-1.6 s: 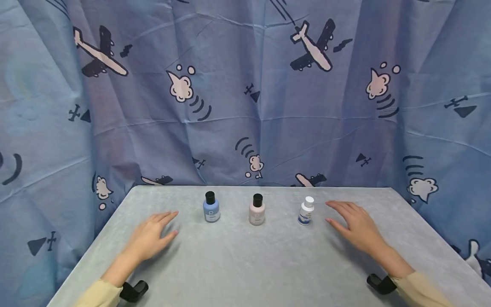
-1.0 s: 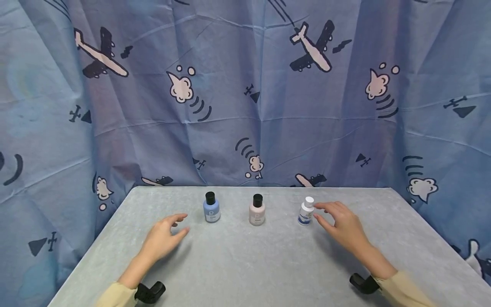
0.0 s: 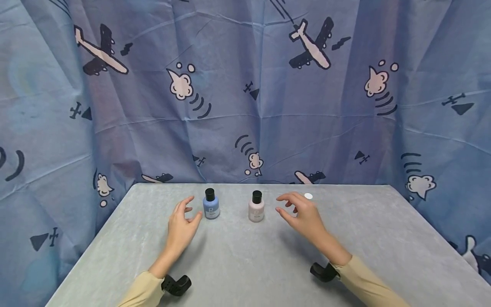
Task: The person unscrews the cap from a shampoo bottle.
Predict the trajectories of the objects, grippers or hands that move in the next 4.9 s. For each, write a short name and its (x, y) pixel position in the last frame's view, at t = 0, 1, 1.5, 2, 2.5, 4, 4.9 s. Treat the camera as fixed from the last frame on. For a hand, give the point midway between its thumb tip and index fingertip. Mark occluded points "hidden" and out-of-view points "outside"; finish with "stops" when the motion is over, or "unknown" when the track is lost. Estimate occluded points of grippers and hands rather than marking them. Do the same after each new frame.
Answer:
left hand: (206, 203) (215, 198) (218, 198) (221, 200) (220, 201) (223, 202) (224, 203)
right hand: (285, 205) (253, 199) (242, 197) (236, 194) (234, 194) (225, 193) (222, 195)

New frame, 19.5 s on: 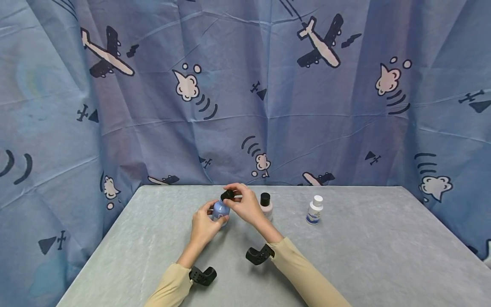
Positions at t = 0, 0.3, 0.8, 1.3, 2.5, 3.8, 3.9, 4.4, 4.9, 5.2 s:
black cap of the blue bottle: (227, 195) (228, 194) (229, 195) (230, 196) (232, 198) (232, 202) (233, 202) (233, 204) (232, 207) (232, 210)
right hand: (233, 194) (233, 193) (235, 194) (236, 195) (237, 198) (237, 200) (237, 201) (238, 203) (239, 206) (239, 210)

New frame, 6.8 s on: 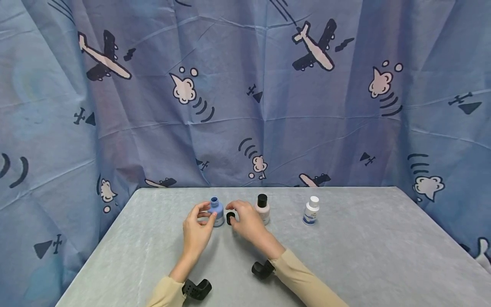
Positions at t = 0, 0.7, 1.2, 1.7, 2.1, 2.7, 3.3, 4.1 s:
left hand: (222, 207) (240, 212) (254, 213) (262, 213) (267, 210) (268, 206) (271, 208) (272, 208)
right hand: (237, 212) (247, 215) (263, 214) (273, 213) (279, 210) (279, 206) stops

